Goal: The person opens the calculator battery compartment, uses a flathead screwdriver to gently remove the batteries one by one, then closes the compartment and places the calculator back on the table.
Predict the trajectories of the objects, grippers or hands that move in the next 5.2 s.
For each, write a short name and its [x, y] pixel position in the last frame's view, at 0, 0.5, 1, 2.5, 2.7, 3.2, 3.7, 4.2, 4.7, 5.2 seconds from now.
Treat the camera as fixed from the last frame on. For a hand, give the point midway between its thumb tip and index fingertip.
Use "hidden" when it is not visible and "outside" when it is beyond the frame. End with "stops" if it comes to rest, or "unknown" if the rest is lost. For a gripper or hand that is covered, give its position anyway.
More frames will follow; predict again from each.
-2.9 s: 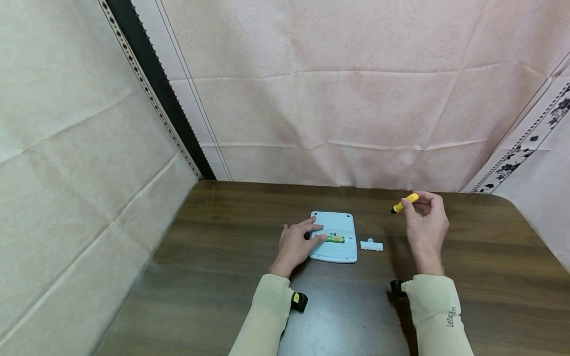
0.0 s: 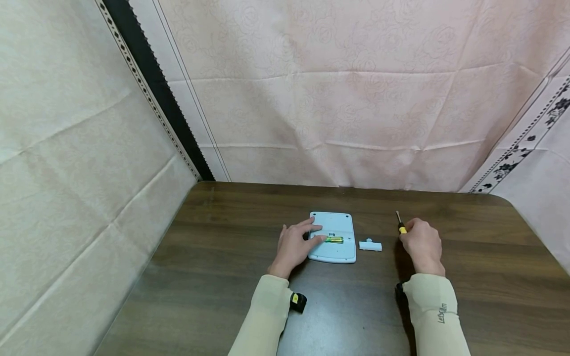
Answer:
green battery: [334, 239] [334, 239] [334, 239] [330, 239] [330, 238] [338, 231] [352, 224] [357, 223] [361, 222] [364, 227]
right hand: [405, 233] [403, 232] [363, 222] [329, 240] [330, 239] [338, 232] [352, 226] [356, 225] [361, 223] [364, 227]

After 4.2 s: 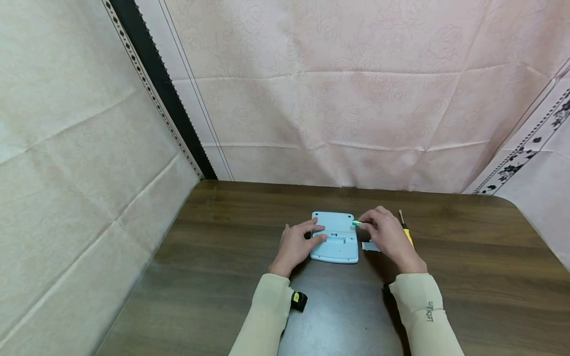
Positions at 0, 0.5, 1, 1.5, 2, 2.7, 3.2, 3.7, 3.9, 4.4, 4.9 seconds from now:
green battery: [360, 223] [364, 223] [367, 227] [368, 232] stops
right hand: [359, 225] [364, 223] [367, 228] [369, 232] [369, 232] [375, 231] [375, 228] [374, 239] [373, 244] [373, 246] [372, 240]

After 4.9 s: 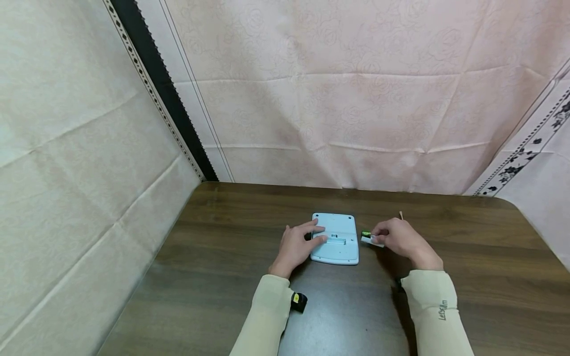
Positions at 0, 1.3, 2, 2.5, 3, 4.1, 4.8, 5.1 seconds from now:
light blue battery cover: [372, 241] [344, 231] [334, 239] [334, 239] [334, 239] [334, 240] hidden hidden
right hand: [372, 241] [341, 227] [331, 234] [331, 234] [333, 233] [339, 234] [345, 237] [343, 238]

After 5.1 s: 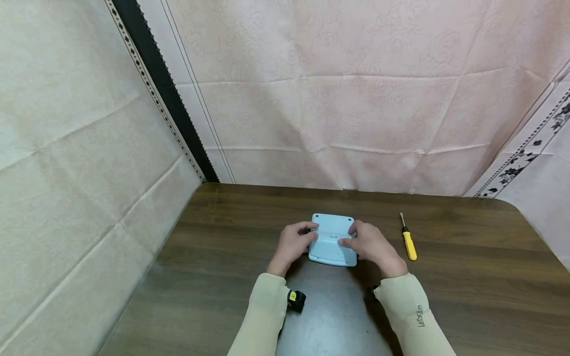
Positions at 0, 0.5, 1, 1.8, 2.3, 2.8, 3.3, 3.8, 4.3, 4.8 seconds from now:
light blue calculator: [333, 238] [334, 234] [336, 229] [336, 219] [334, 220] [331, 222] [329, 223] [329, 227] [329, 231] [329, 234]
left hand: [316, 229] [313, 229] [313, 223] [312, 217] [311, 213] [307, 211] [306, 213] [305, 216] [306, 221] [307, 224]
right hand: [344, 239] [346, 229] [355, 222] [357, 217] [354, 214] [353, 216] [353, 215] [349, 220] [348, 224] [350, 227]

